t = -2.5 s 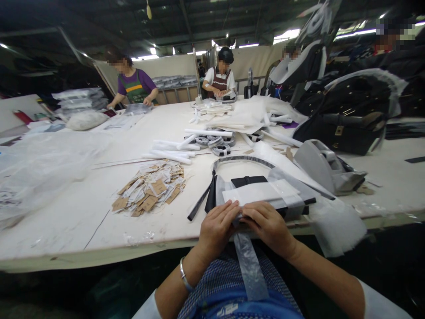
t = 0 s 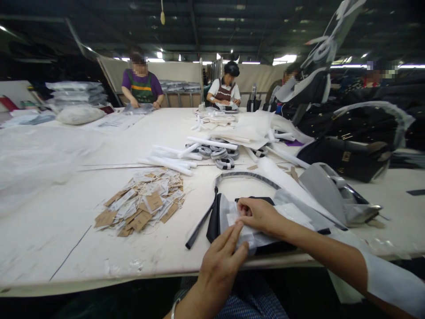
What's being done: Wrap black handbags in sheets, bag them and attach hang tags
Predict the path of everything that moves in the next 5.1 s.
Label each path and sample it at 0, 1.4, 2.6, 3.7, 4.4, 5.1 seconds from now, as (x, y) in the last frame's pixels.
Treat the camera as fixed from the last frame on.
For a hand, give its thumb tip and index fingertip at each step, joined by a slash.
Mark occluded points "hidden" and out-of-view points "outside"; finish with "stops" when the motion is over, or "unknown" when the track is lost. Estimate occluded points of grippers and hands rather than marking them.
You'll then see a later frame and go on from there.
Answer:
translucent wrapping strip: (244, 232) (243, 229) (244, 229) (236, 228) (235, 222) (233, 218)
left hand: (244, 251)/(246, 245) (234, 249)/(246, 237) (239, 249)/(248, 239) (242, 248)/(245, 242) stops

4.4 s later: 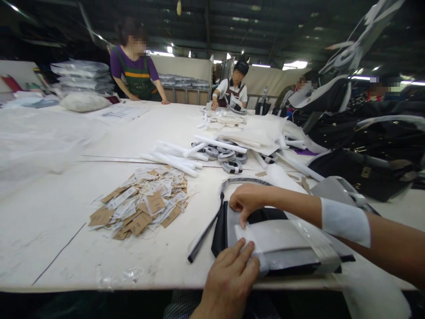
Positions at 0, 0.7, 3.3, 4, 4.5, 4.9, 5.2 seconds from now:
black handbag in white wrapping: (274, 241) (275, 245) (277, 238) hidden hidden outside (334, 283)
left hand: (256, 269)/(258, 260) (258, 272)/(259, 262) (336, 213)/(313, 218) unknown
right hand: (241, 228)/(242, 213) (244, 234)/(233, 207) (320, 155)/(312, 158) outside/(362, 242) unknown

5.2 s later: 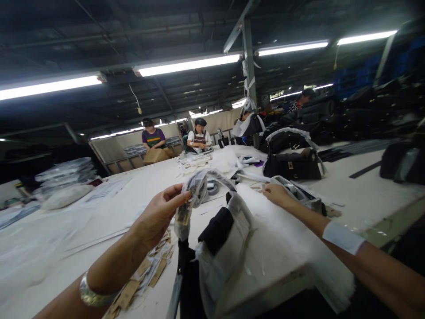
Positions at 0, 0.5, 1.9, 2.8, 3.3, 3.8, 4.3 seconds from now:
black handbag in white wrapping: (216, 248) (208, 232) (206, 268) (200, 271) (212, 270) (217, 271) (210, 273)
small cardboard strip: hidden hidden (219, 217) (205, 210) (212, 212) (213, 217) (212, 216)
left hand: (195, 191)/(195, 187) (202, 204)/(200, 197) (213, 216)/(211, 205) (215, 220)/(214, 210) (214, 223)/(216, 202) (217, 235)/(219, 206) (212, 224)/(212, 206)
right hand: (256, 187)/(258, 189) (257, 179)/(260, 177) (215, 216)/(207, 211) (221, 219)/(215, 211) (214, 216)/(212, 206) (214, 220)/(223, 229) (217, 222)/(212, 216)

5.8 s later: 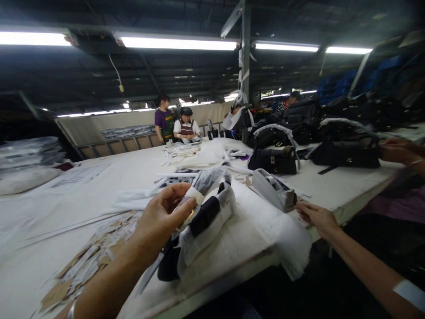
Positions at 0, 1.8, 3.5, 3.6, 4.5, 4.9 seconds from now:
black handbag in white wrapping: (198, 229) (199, 245) (193, 241) stops
small cardboard strip: (194, 197) (205, 206) hidden hidden hidden hidden
brown hang tag with string: hidden hidden (80, 241) (88, 233) (138, 222) (152, 225)
left hand: (200, 199)/(192, 190) (208, 214)/(201, 198) (83, 206)/(85, 206) (73, 193)/(75, 196) (92, 157)/(96, 162) (121, 166)/(118, 174)

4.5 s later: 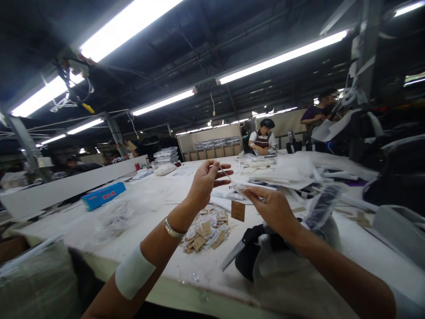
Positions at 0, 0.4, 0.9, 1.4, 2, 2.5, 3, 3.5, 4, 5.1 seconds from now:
black handbag in white wrapping: (282, 253) (282, 253) (282, 253) (282, 253) (282, 253) (282, 253) (278, 245) (278, 241) (271, 239) (271, 239)
brown hang tag with string: (238, 210) (247, 216) (255, 220) (282, 271) (311, 265) (299, 265) (297, 292) (291, 278) (283, 270) (270, 221)
left hand: (220, 161)/(220, 165) (232, 169)/(229, 174) (258, 202)/(253, 212) (280, 184)/(290, 188) (296, 229)/(303, 238) (298, 236)/(307, 244) (267, 228)/(271, 227) (270, 227)/(274, 229) (262, 215)/(267, 206) (264, 223)/(275, 208)
right hand: (244, 192)/(239, 188) (259, 195)/(251, 188) (275, 208)/(266, 200) (316, 225)/(289, 202) (334, 259)/(307, 254) (300, 261)/(289, 267) (276, 244)/(271, 255) (271, 235)/(267, 242) (287, 263)/(284, 244) (265, 220)/(261, 229)

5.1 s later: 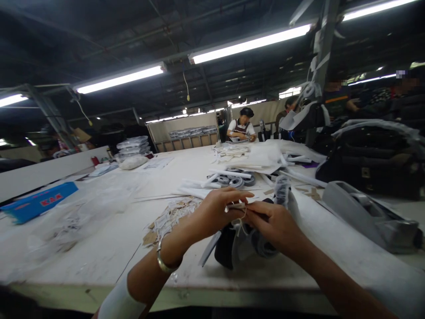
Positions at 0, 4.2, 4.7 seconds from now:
black handbag with gold clasp: (369, 175) (331, 133) (265, 193)
left hand: (243, 214)/(255, 196) (263, 171)/(267, 160) (261, 150)/(270, 163)
right hand: (245, 210)/(241, 220) (361, 42)/(330, 66) (282, 123)/(266, 130)

